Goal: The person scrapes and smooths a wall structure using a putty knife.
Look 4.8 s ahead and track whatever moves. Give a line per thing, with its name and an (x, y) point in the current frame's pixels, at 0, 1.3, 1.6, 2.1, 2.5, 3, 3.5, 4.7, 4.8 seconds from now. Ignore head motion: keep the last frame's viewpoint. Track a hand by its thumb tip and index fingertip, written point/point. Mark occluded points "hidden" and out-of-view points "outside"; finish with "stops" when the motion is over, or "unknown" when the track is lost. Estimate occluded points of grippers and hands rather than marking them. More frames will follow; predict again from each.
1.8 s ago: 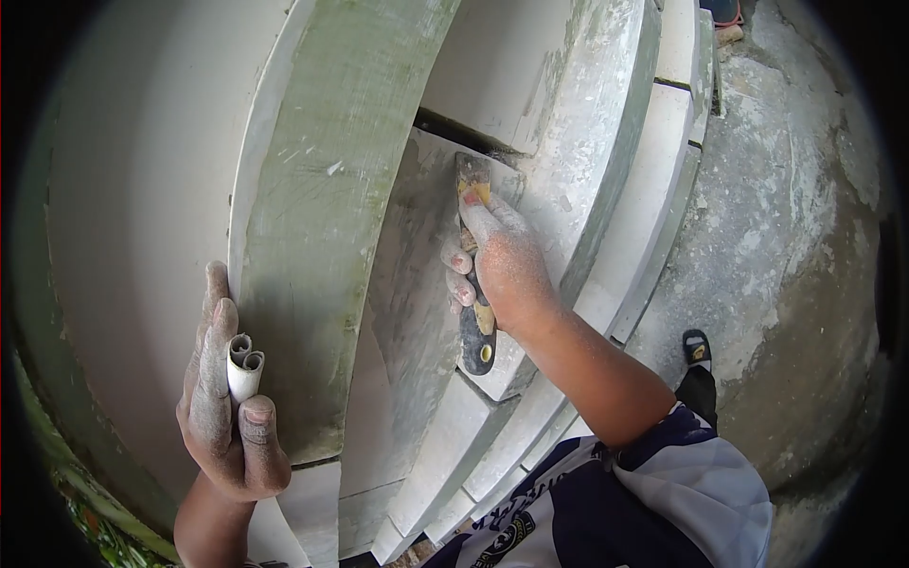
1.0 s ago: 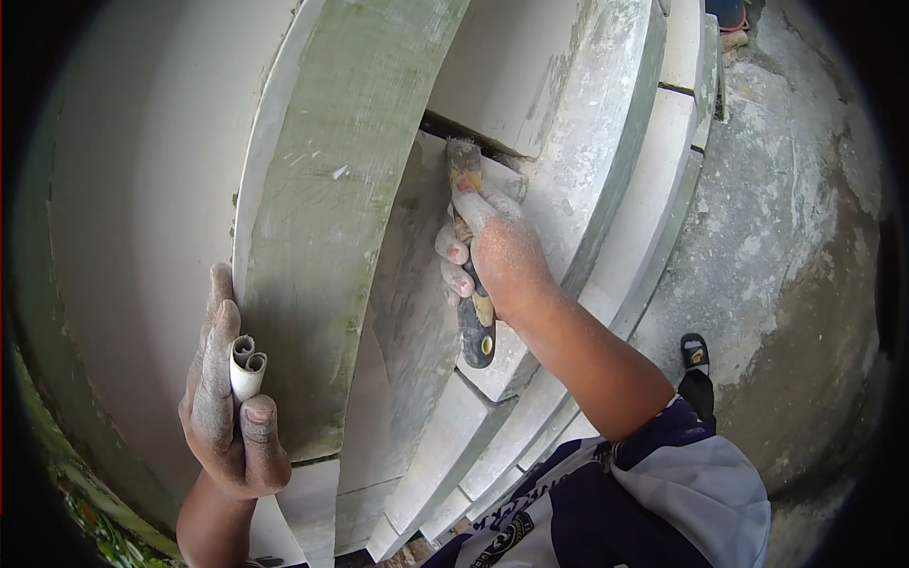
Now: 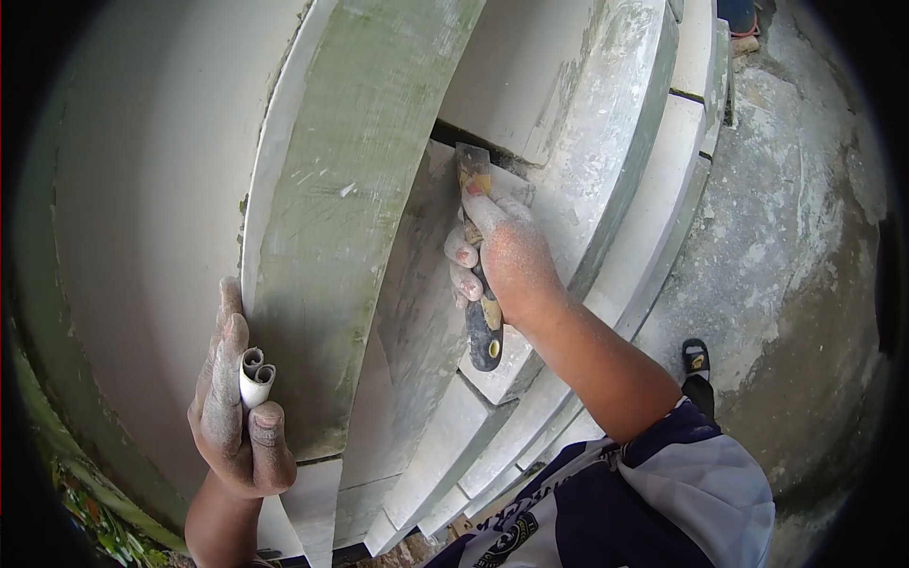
putty knife with black and yellow handle: (479, 253) (467, 265) (463, 262) (459, 307) (461, 259) (451, 243) (513, 280) (503, 259) (491, 297)
right hand: (470, 192)/(463, 216) (451, 217)/(450, 242) (450, 210)/(446, 239) (445, 242)/(445, 270) (446, 199)/(444, 228) (436, 179)/(436, 216) (496, 243)/(511, 206) (490, 234)/(507, 200) (483, 254)/(501, 207)

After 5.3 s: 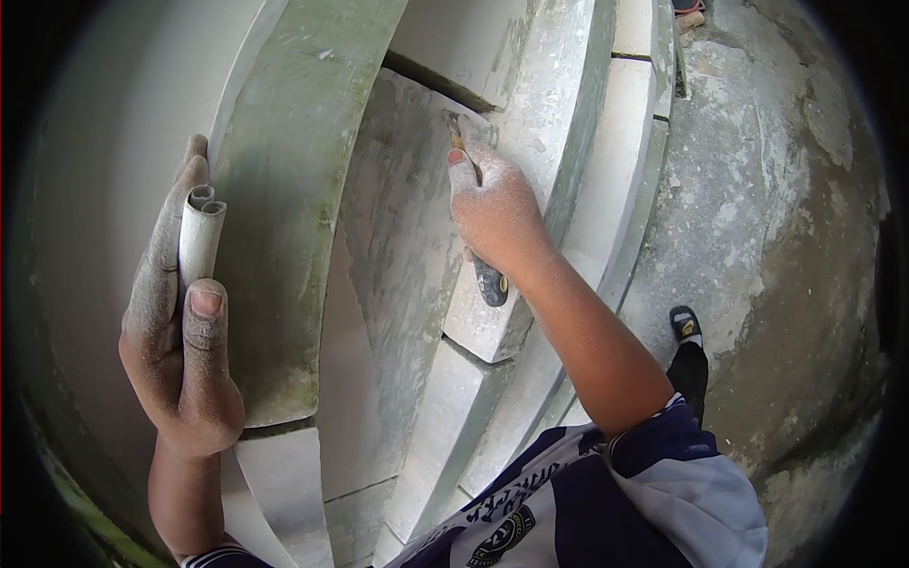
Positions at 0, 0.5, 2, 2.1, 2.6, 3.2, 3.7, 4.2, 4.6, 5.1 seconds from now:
putty knife with black and yellow handle: (473, 206) (476, 204) (471, 249) (479, 203) (460, 206) (478, 207) (472, 222) (474, 223) (440, 348) (426, 373)
rolled white sandpaper: (200, 240) (197, 241) (200, 241) (199, 241) (199, 241) (203, 239) (199, 243) (203, 237) (205, 222) (186, 228)
left hand: (192, 280)/(178, 197) (199, 275)/(186, 181) (197, 277)/(185, 179) unknown
right hand: (457, 168)/(470, 142) (455, 161)/(467, 134) (454, 214)/(450, 170) (463, 177)/(462, 141) (441, 165)/(455, 138) (469, 171)/(486, 159) (468, 170)/(486, 162) (464, 176)/(482, 159) (421, 322)/(443, 280) (408, 348)/(418, 319)

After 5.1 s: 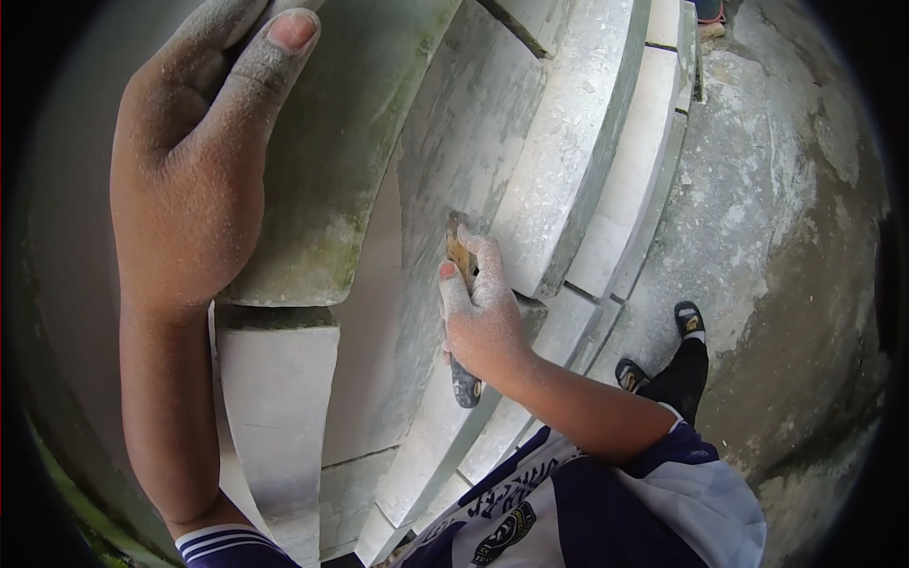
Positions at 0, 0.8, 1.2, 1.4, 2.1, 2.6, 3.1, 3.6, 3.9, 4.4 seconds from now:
putty knife with black and yellow handle: (462, 301) (469, 316) (447, 317) (442, 289) (444, 280) (451, 281) (450, 277) (455, 286) (453, 300) (448, 279)
rolled white sandpaper: (273, 14) hidden hidden hidden hidden (355, 334) (439, 410) hidden hidden hidden
left hand: (278, 31)/(252, 7) (321, 18)/(322, 5) (335, 19)/outside (339, 14)/outside (290, 22)/outside (338, 339)/(319, 256) (442, 431)/(428, 389) (479, 393)/(468, 346) (492, 393)/(476, 352) (488, 394)/(483, 362)
right hand: (446, 269)/(457, 242) (446, 296)/(459, 250) (423, 295)/(427, 249) (419, 273)/(422, 234) (421, 264)/(422, 228) (430, 271)/(428, 228) (432, 268)/(429, 227) (437, 279)/(432, 227) (436, 293)/(425, 244) (427, 280)/(421, 240)

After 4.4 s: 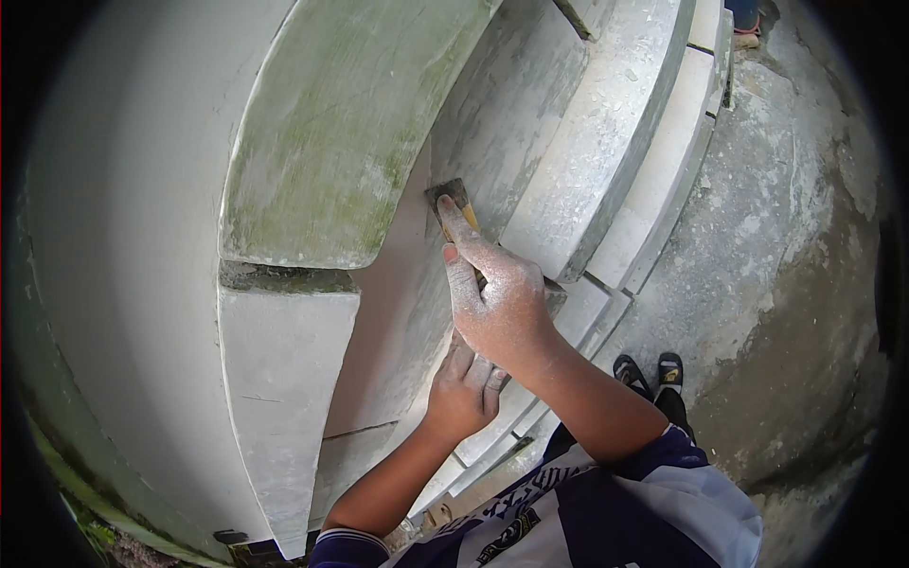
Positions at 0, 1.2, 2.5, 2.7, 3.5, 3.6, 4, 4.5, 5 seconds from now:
putty knife with black and yellow handle: (474, 253) (474, 233) (487, 189) (480, 157) (487, 169) (483, 118) (481, 96) (489, 147) (495, 82)
left hand: (497, 376)/(496, 343) (502, 374)/(487, 331) (500, 371)/(484, 323) unknown
right hand: (452, 252)/(450, 209) (450, 236)/(447, 198) (466, 195)/(457, 150) (471, 179)/(460, 130) (476, 178)/(457, 138) (473, 145)/(460, 114) (472, 119)/(463, 95) (480, 153)/(466, 144) (486, 105)/(477, 82)

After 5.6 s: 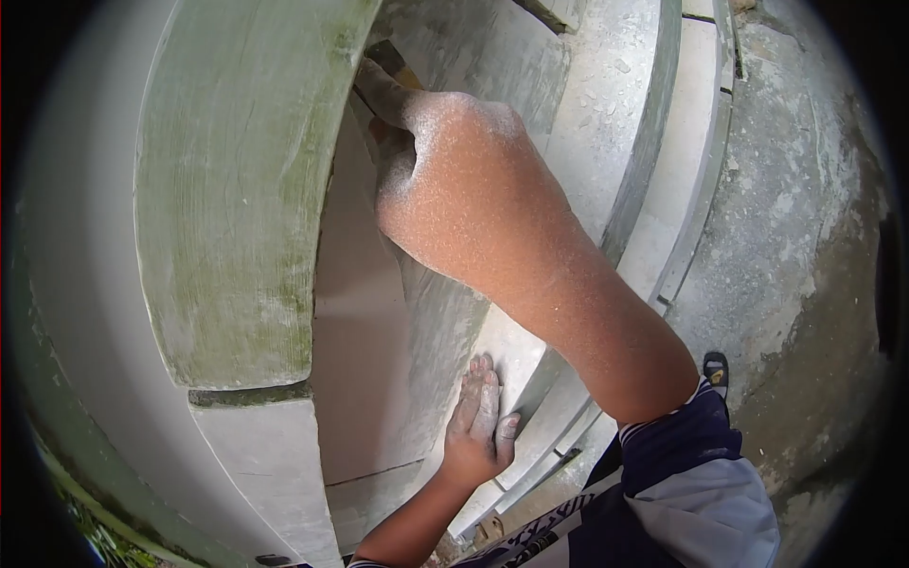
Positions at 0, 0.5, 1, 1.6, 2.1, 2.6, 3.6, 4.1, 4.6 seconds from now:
putty knife with black and yellow handle: (426, 128) (471, 267) (454, 248) (435, 180) (452, 267) (429, 211) (424, 155) (434, 203) (424, 209)
right hand: (424, 180)/(410, 143) (450, 300)/(427, 222) (429, 275)/(415, 211) (424, 209)/(408, 158) (440, 289)/(419, 228) (415, 256)/(398, 198) (411, 195)/(410, 173) (422, 234)/(414, 197) (417, 250)/(402, 216)

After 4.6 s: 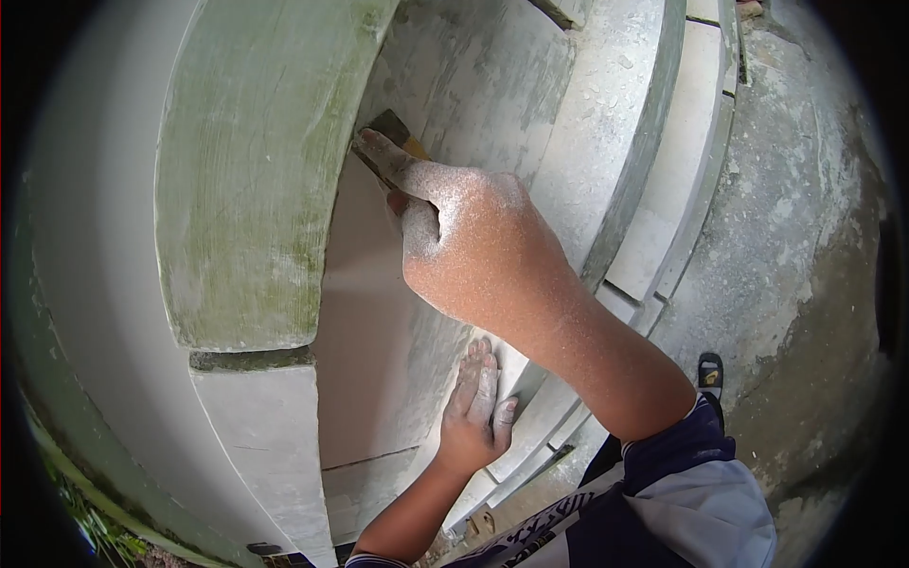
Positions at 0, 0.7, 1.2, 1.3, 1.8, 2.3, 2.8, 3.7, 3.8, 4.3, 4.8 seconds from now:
putty knife with black and yellow handle: (432, 187) (464, 273) (440, 212) (429, 196) (453, 245) (417, 171) (430, 197) (428, 219) (449, 132) (529, 86) (523, 115)
right hand: (423, 225)/(409, 194) (454, 282)/(431, 246) (427, 243)/(408, 212) (424, 225)/(407, 191) (432, 264)/(414, 224) (417, 205)/(399, 167) (396, 188)/(392, 142) (395, 192)/(385, 139) (416, 110)/(407, 68) (506, 38)/(502, 20) (498, 32)/(495, 13)

